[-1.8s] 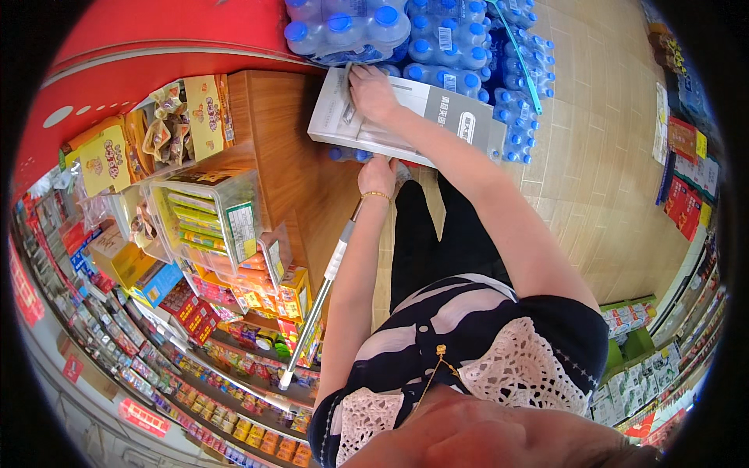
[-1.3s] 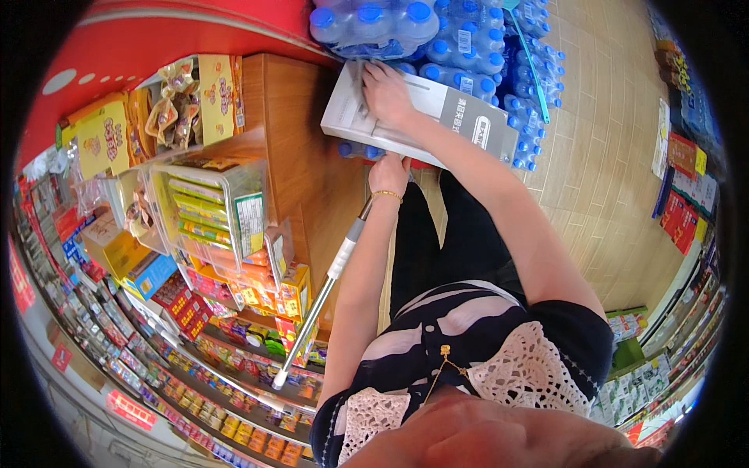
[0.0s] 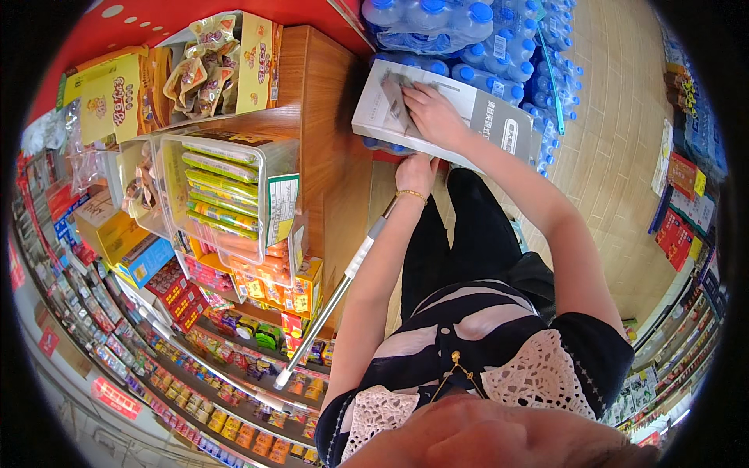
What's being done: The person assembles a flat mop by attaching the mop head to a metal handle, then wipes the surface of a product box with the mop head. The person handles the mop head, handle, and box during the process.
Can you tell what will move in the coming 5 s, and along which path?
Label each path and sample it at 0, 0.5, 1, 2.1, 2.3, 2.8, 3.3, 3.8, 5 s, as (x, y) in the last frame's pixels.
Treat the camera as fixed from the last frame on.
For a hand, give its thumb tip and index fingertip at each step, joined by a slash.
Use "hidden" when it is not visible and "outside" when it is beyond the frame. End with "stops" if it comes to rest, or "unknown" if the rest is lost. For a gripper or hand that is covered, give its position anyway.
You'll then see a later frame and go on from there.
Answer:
flat mop with boxed head and metal handle: (451, 115) (451, 115) (449, 113) (447, 120) (447, 117) (445, 120) (444, 120) (433, 114) (450, 107)
grey-brown wiping cloth: (397, 99) (399, 86) (358, 111) (471, 140) (427, 119) (514, 159) (534, 189) (517, 144) (515, 144)
left hand: (435, 159)/(423, 162) (436, 157)/(423, 159) (435, 158)/(421, 163) (431, 156)/(416, 156) (422, 159)/(410, 151) (428, 150)/(414, 147) (428, 151)/(411, 142) (393, 124)/(402, 144) (431, 146)/(420, 140)
right hand: (412, 112)/(406, 100) (411, 92)/(405, 80) (371, 121)/(363, 106) (478, 159)/(478, 137) (431, 146)/(430, 123) (506, 184)/(519, 164) (549, 197)/(541, 184) (502, 161)/(505, 152) (510, 159)/(512, 150)

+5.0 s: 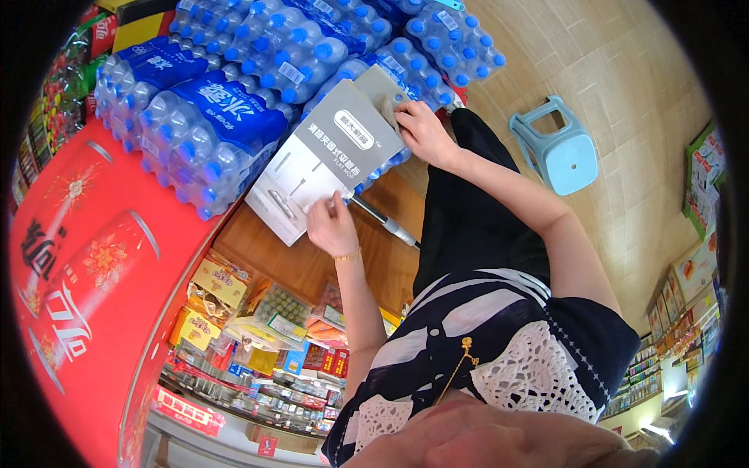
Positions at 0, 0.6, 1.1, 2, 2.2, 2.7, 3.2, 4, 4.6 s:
flat mop with boxed head and metal handle: (323, 158) (316, 156) (316, 161) (317, 165) (317, 163) (315, 163) (318, 162) (316, 163) (321, 177)
grey-brown wiping cloth: (392, 111) (343, 119) (359, 126) (355, 88) (348, 70) (344, 70) (342, 76) (401, 126) (322, 82)
left hand: (342, 197)/(331, 204) (351, 149)/(307, 134) (350, 151)/(306, 137) (350, 148)/(306, 136) (352, 147)/(307, 134) (351, 145)/(307, 133) (352, 144)/(307, 132) (346, 145)/(306, 131) (358, 201)/(342, 212)
right hand: (403, 127)/(396, 118) (343, 108)/(331, 84) (360, 127)/(349, 107) (373, 108)/(358, 86) (362, 92)/(348, 69) (360, 89)/(340, 66) (364, 107)/(342, 90) (388, 147)/(369, 135) (320, 96)/(316, 87)

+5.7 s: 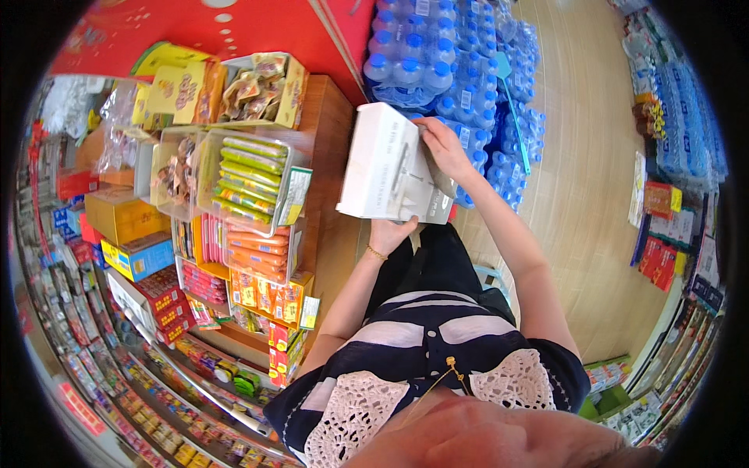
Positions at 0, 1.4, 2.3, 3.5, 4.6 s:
flat mop with boxed head and metal handle: (400, 170) (367, 229) (347, 255) (353, 240) (327, 216)
grey-brown wiping cloth: (435, 164) (370, 171) (373, 288) (439, 290) (469, 253)
left hand: (414, 219)/(402, 193) (319, 234)/(317, 216) (295, 262)/(316, 221) (293, 249)/(313, 215) (264, 247)/(276, 200)
right hand: (422, 133)/(411, 122) (387, 197)/(366, 164) (408, 307)/(389, 297) (455, 316)/(443, 302) (472, 246)/(447, 227)

